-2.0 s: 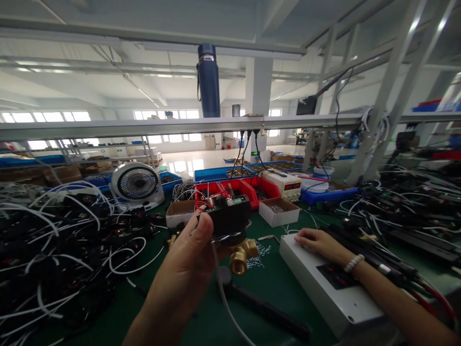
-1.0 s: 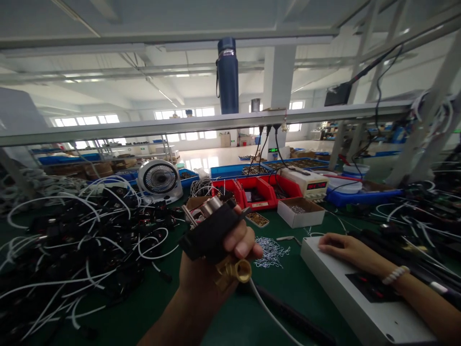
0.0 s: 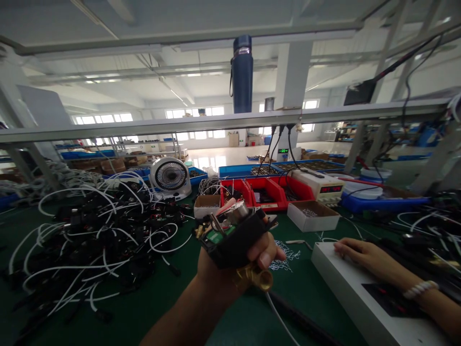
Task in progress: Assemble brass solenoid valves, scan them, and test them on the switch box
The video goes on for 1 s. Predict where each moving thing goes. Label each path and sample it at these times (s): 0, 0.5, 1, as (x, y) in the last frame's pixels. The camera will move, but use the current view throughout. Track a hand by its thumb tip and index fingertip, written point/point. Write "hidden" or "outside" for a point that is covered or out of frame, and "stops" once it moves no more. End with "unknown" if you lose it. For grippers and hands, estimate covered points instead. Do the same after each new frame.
black actuator with brass valve attached: (239, 244) (251, 214) (271, 219)
left hand: (251, 214)/(251, 250) (230, 203)/(259, 201) (295, 237)/(247, 193)

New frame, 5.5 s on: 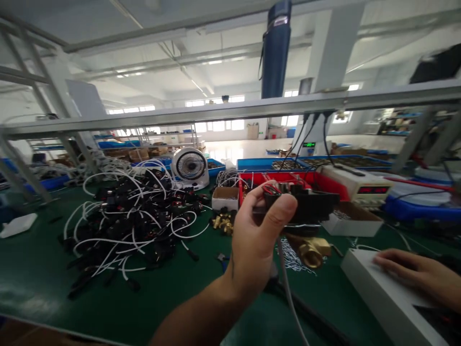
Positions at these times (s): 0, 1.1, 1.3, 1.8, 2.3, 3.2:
black actuator with brass valve attached: (303, 215) (306, 221) stops
left hand: (289, 193)/(281, 183) (290, 199)/(286, 185) (289, 199)/(284, 182) (292, 201)/(284, 182) (292, 203)/(281, 181) (287, 195)/(291, 191)

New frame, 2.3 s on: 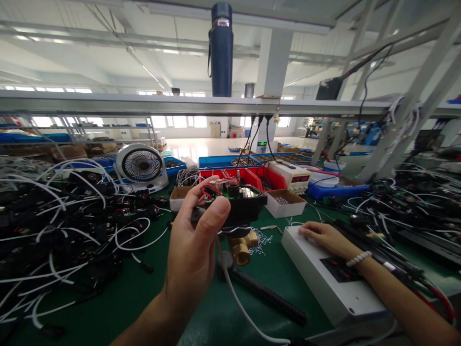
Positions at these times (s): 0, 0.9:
left hand: (221, 195)/(219, 175) (218, 188)/(227, 184)

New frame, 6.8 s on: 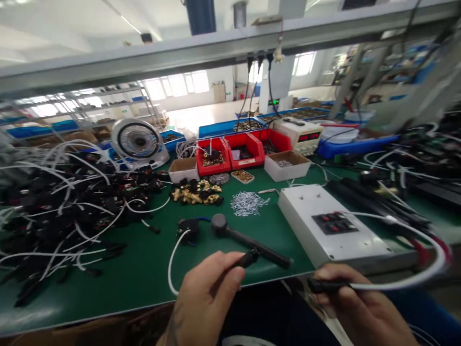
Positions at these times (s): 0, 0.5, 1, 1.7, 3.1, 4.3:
black actuator housing with white cable: (189, 231) (206, 229) (206, 228) (200, 229) (235, 240) (274, 272)
white test cable with black connector: (333, 285) (326, 274) (321, 272) (303, 285) (304, 285) hidden
left hand: (235, 265)/(241, 257) (271, 289)/(279, 274) (273, 297)/(279, 290) (268, 282)/(263, 277) (237, 250)/(230, 222) (243, 272)/(249, 268)
right hand: (335, 282)/(317, 274) (334, 287)/(316, 274) (324, 281)/(313, 278) (303, 286)/(299, 308) (289, 242)/(275, 215) (270, 304)/(272, 244)

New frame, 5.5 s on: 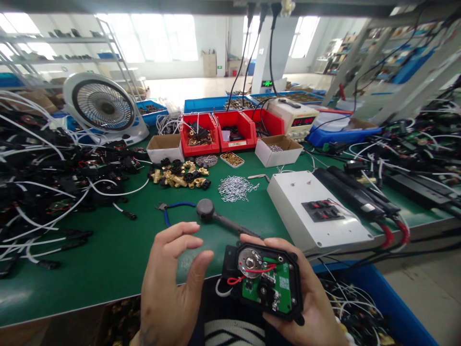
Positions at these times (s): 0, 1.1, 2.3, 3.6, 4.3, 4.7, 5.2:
black actuator housing with white cable: (262, 278) (264, 282) (261, 276) (265, 275) (252, 257) (254, 259) (258, 266)
black mallet: (225, 221) (225, 221) (225, 223) (123, 241) (129, 238) stops
left hand: (204, 252)/(203, 245) (225, 283)/(234, 275) (216, 226)/(226, 213) (133, 226)/(135, 224) (238, 255)/(249, 238) (232, 248)/(258, 247) (234, 258)/(251, 238)
right hand: (254, 309)/(266, 243) (254, 313)/(267, 244) (253, 305)/(267, 238) (267, 317)/(265, 238) (271, 266)/(254, 238) (267, 259)/(260, 247) (270, 266)/(262, 245)

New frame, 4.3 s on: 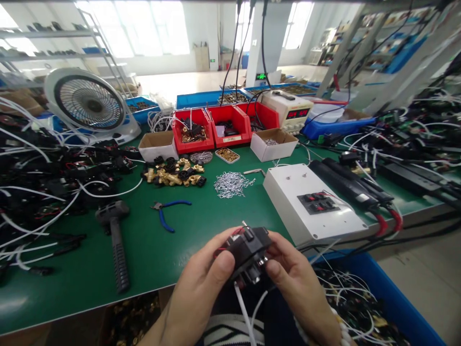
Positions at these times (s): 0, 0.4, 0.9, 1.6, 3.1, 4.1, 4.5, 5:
black actuator housing with white cable: (247, 254) (249, 255) (253, 262) (252, 256) (249, 271) (224, 226) (210, 217) (210, 217)
black mallet: (117, 240) (117, 240) (117, 240) (117, 240) (117, 240) (108, 225) (90, 244) (90, 244)
left hand: (232, 252)/(245, 234) (226, 246)/(254, 243) (228, 256)/(246, 234) (223, 244)/(249, 237) (220, 243)/(267, 248) (108, 255)/(122, 243) (159, 178)/(160, 170) (160, 192)/(157, 185)
right hand: (265, 262)/(249, 234) (262, 255)/(255, 243) (265, 262)/(257, 241) (260, 263)/(268, 253) (290, 286)/(268, 256) (240, 236)/(234, 222) (234, 240)/(230, 226) (241, 245)/(238, 237)

